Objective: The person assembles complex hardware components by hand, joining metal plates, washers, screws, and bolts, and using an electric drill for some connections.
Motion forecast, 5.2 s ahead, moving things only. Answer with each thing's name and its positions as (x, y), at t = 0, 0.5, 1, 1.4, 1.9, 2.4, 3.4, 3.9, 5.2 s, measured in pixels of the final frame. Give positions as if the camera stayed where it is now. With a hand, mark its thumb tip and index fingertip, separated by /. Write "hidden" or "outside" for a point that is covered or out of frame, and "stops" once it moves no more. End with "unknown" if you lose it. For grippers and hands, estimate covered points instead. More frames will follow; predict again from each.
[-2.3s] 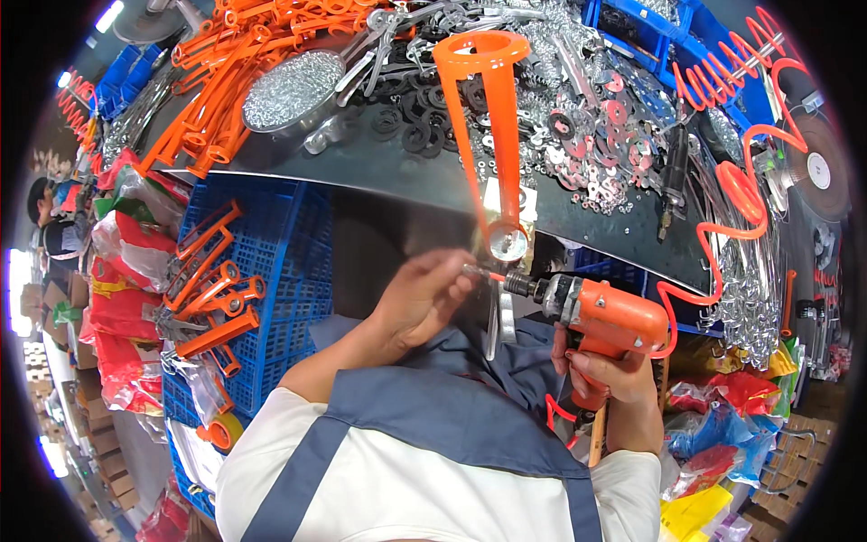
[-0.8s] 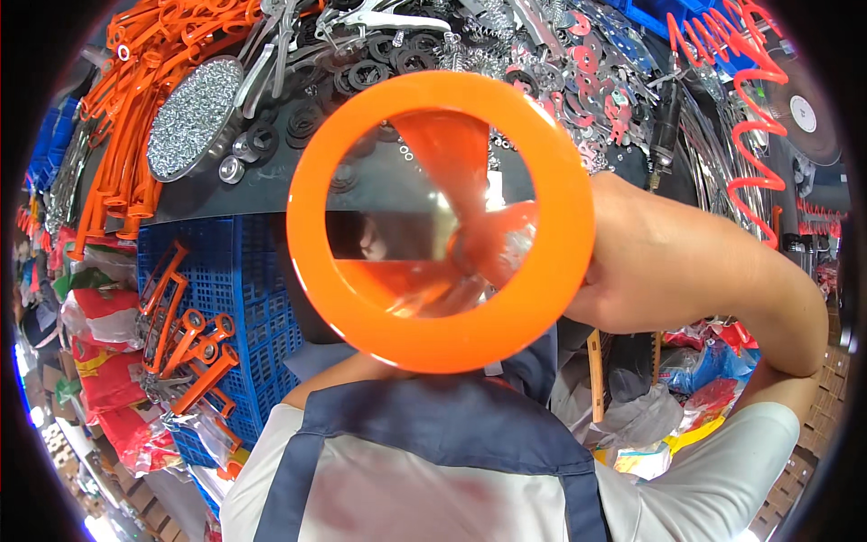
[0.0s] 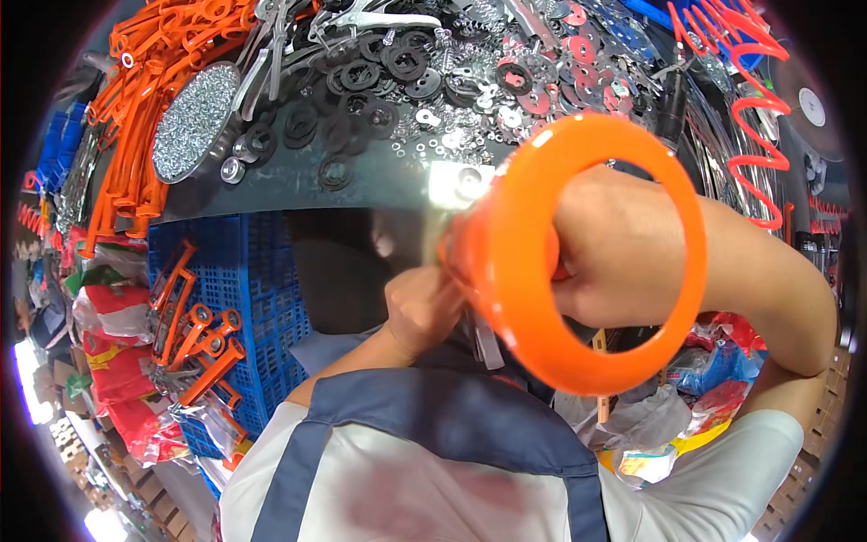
orange caulking gun with metal handle: (522, 257) (507, 190) (488, 153) (529, 177) (569, 225) (566, 238) (463, 165) (463, 165) (526, 161)
orange pistol-grip power driver: (545, 253) (529, 237) (583, 247) (580, 248) (602, 243) (646, 242) (660, 372) (619, 359) (566, 276)
left hand: (463, 289)/(473, 275) (461, 282)/(479, 258) (463, 265)/(486, 245) (465, 273)/(484, 249) (481, 281)/(490, 270) (488, 289)/(495, 266) (460, 327)/(477, 316) (443, 293)/(451, 317) (471, 278)/(471, 265)
right hand: (513, 301)/(466, 274) (559, 246)/(502, 222) (588, 312)/(584, 281) (576, 299)/(555, 259) (595, 308)/(576, 253) (603, 313)/(592, 263) (623, 419)/(617, 362) (575, 394)/(569, 361) (563, 319)/(532, 265)

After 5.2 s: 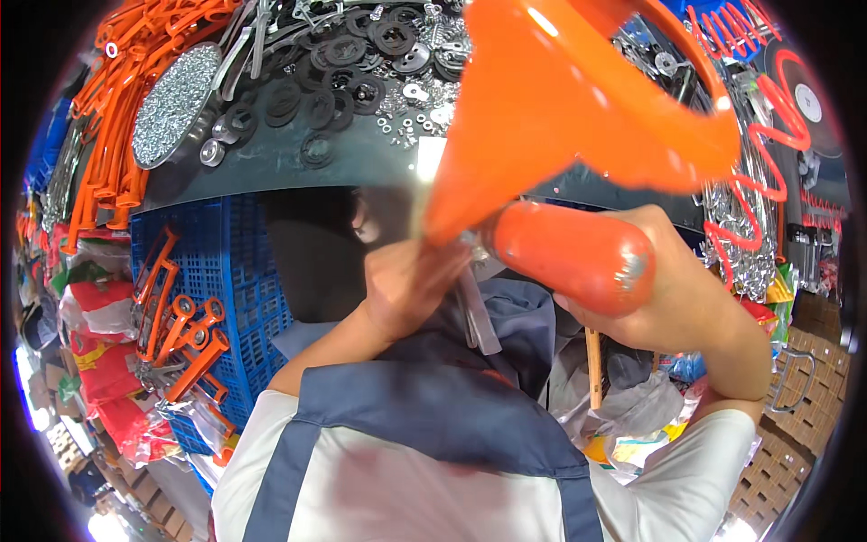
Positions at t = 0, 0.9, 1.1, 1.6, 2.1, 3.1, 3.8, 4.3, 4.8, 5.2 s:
orange caulking gun with metal handle: (522, 135) (481, 122) (495, 115) (493, 107) (491, 122) (505, 163) (505, 163) (516, 157) (560, 176) (561, 162)
orange pistol-grip power driver: (569, 255) (558, 227) (649, 368) (590, 288) (565, 302) (567, 389) (564, 386) (602, 338) (539, 279) (520, 275)
left hand: (462, 259)/(461, 246) (459, 250)/(465, 241) (419, 261)/(418, 242) (464, 205)/(454, 170) (466, 209)/(464, 174) (407, 280)/(432, 276) (421, 303)/(433, 295) (444, 276)/(413, 220) (483, 253)/(456, 199) (485, 247)/(459, 198)
right hand: (566, 301)/(533, 242) (591, 289)/(558, 236) (613, 368)/(610, 320) (561, 316)/(551, 270) (531, 330)/(526, 281) (535, 395)/(536, 348) (531, 396)/(527, 347) (572, 347)/(571, 298) (581, 321)/(562, 252) (570, 303)/(564, 253)

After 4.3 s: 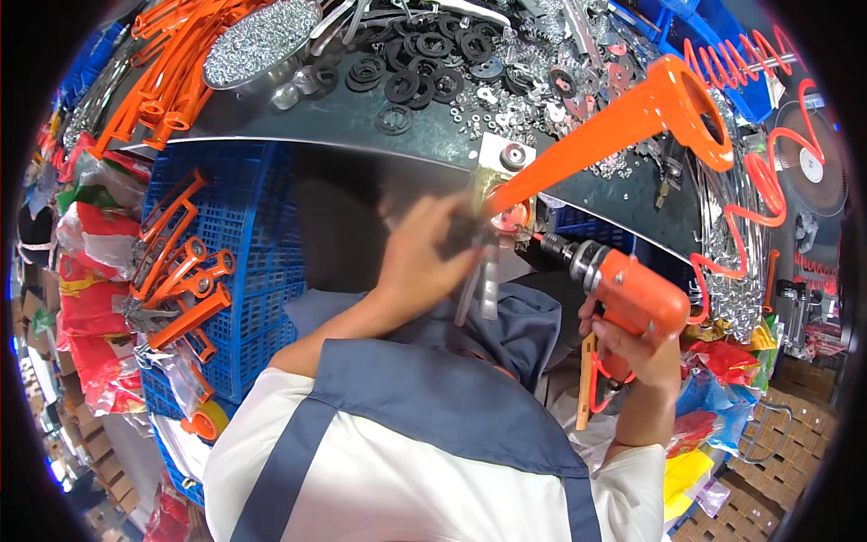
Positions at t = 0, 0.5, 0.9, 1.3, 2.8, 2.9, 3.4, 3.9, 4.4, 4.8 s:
orange caulking gun with metal handle: (576, 152) (600, 179) (598, 171) (543, 150) (256, 139) (256, 140) (454, 156) (506, 150) (507, 137) (495, 130)
orange pistol-grip power driver: (634, 295) (536, 176) (553, 204) (718, 264) (735, 239) stops
left hand: (484, 254)/(467, 198) (519, 242)/(507, 188) (521, 237)/(510, 188) (328, 73)/(297, 60) (202, 153)/(358, 105) (165, 129)/(286, 65) (525, 253)/(519, 193) (536, 211)/(532, 191) (540, 207)/(530, 185) (530, 194)/(525, 168)
right hand: (594, 326)/(597, 281) (611, 292)/(598, 235) (607, 269)/(602, 234) (706, 274)/(708, 257) (479, 300)/(486, 280) (503, 306)/(495, 297) (517, 167)/(532, 148) (509, 163)/(508, 143) (596, 151)/(615, 128) (602, 158)/(624, 132)

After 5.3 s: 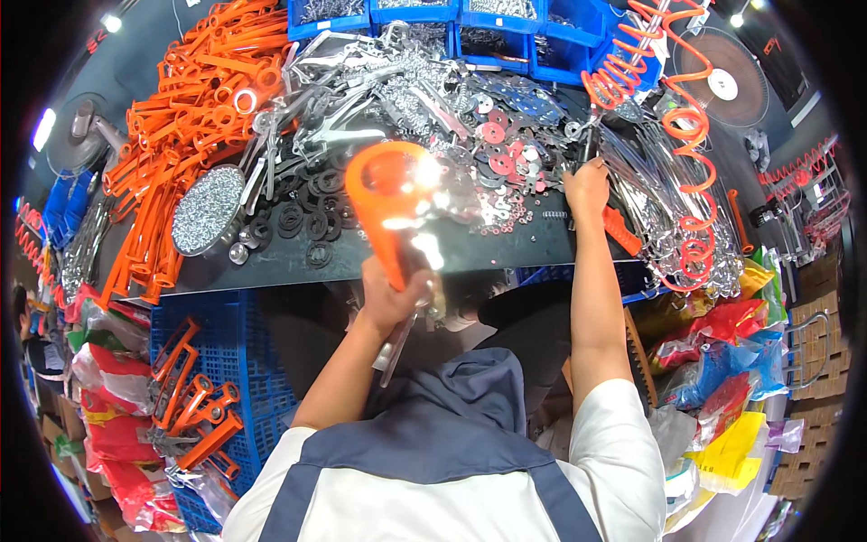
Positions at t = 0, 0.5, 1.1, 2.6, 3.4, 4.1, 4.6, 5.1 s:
orange caulking gun with metal handle: (393, 237) (386, 240) (390, 243) (426, 226) (415, 215) (260, 286) hidden hidden
black straight air screwdriver: (589, 152) (601, 149) (570, 151) outside (571, 162) (576, 168) stops
left hand: (428, 263)/(422, 257) (423, 268)/(417, 260) (426, 273)/(416, 264) (441, 267)/(430, 255) (435, 263)/(429, 240) (209, 319)/(258, 277) (175, 475)/(167, 459) (175, 461)/(157, 440)
right hand: (566, 169)/(600, 160) (575, 147)/(590, 135) (550, 156)/(560, 148) (381, 48)/(388, 9) (554, 174)/(580, 165) (352, 319)/(340, 302) (382, 363)/(370, 351) (453, 122)/(468, 108)

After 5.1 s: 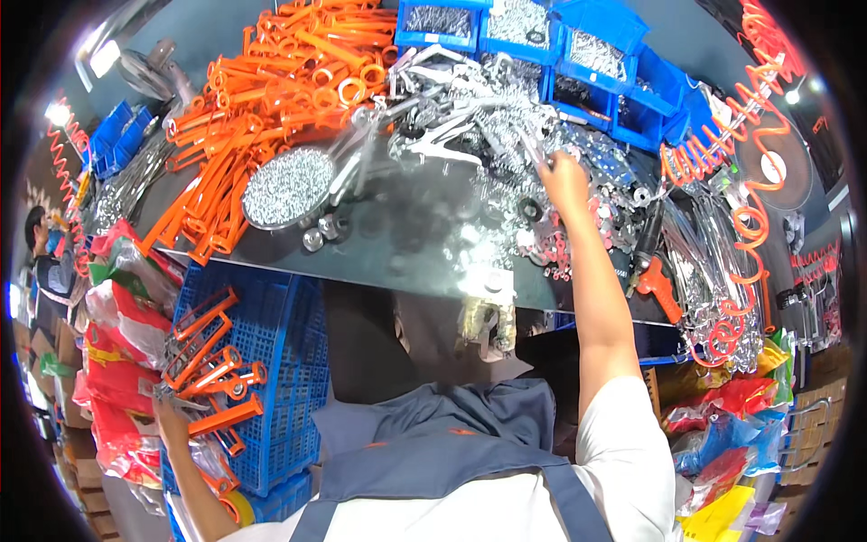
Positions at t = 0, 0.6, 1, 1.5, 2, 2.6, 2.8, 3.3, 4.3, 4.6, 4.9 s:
silver trigger handle: (535, 149) (617, 160) (453, 343) (432, 351) (413, 357) (411, 331) (414, 325) (431, 345) (471, 358) (446, 346) (420, 344)
left hand: (174, 423)/(160, 397) (361, 330)/(369, 313) (462, 331)/(465, 281) (436, 346)/(429, 291) (411, 355)/(414, 303) (449, 300)/(443, 283) (457, 285)/(459, 286) (475, 316)/(478, 315) (485, 348)/(479, 324) (457, 339)/(452, 320) (420, 322)/(420, 307)
right hand: (541, 168)/(556, 158) (611, 159)/(609, 160) (468, 351)/(469, 328) (537, 251)/(536, 242) (506, 247)/(509, 240) (498, 271)/(496, 264) (490, 295)/(491, 283) (511, 317)/(516, 297) (498, 349)/(504, 341) (478, 342)/(481, 331) (575, 247)/(576, 241)

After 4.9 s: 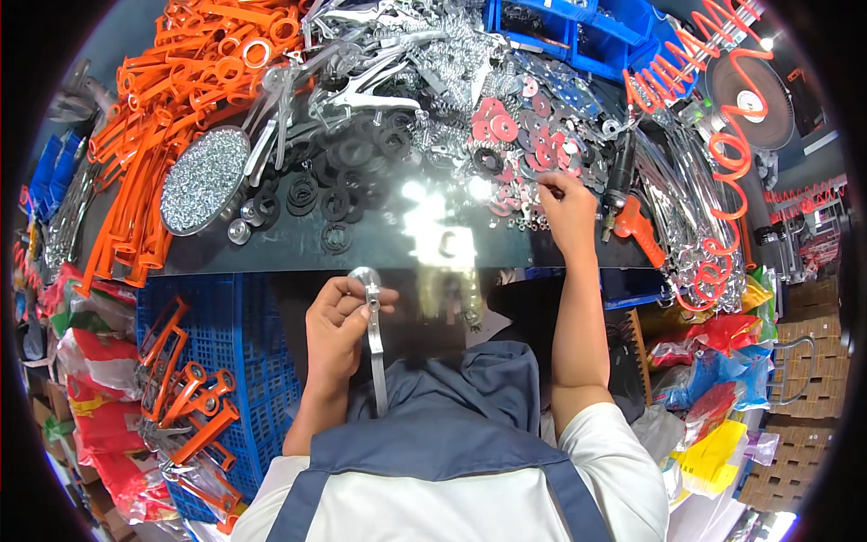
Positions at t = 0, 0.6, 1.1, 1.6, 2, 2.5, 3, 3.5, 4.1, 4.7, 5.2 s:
silver trigger handle: (374, 333) (372, 342) (367, 345) (379, 342) (371, 346) (391, 351) (423, 358) (434, 362) (371, 351) (393, 344) (342, 309)
small flat metal plate: hidden hidden hidden hidden (544, 181) (561, 188) (428, 322) (425, 299) hidden hidden hidden
long steel plunger rod: hidden hidden hidden hidden hidden hidden hidden hidden hidden (571, 253) (429, 321)
left hand: (368, 308)/(366, 290) (361, 316)/(361, 299) (357, 320)/(358, 303) (369, 318)/(373, 301) (359, 316)/(358, 301) (379, 318)/(384, 300) (419, 316)/(412, 300) (441, 348)/(427, 297) (372, 331)/(362, 288) (400, 325)/(374, 277) (362, 319)/(346, 288)
right hand: (541, 189)/(541, 182) (517, 170)/(518, 149) (566, 164)/(574, 151) (543, 183)/(541, 170) (537, 188)/(538, 173) (551, 200)/(545, 196) (450, 344)/(441, 333) (446, 338)/(438, 315) (690, 243)/(690, 246) (565, 303)/(554, 290) (498, 348)/(456, 334)

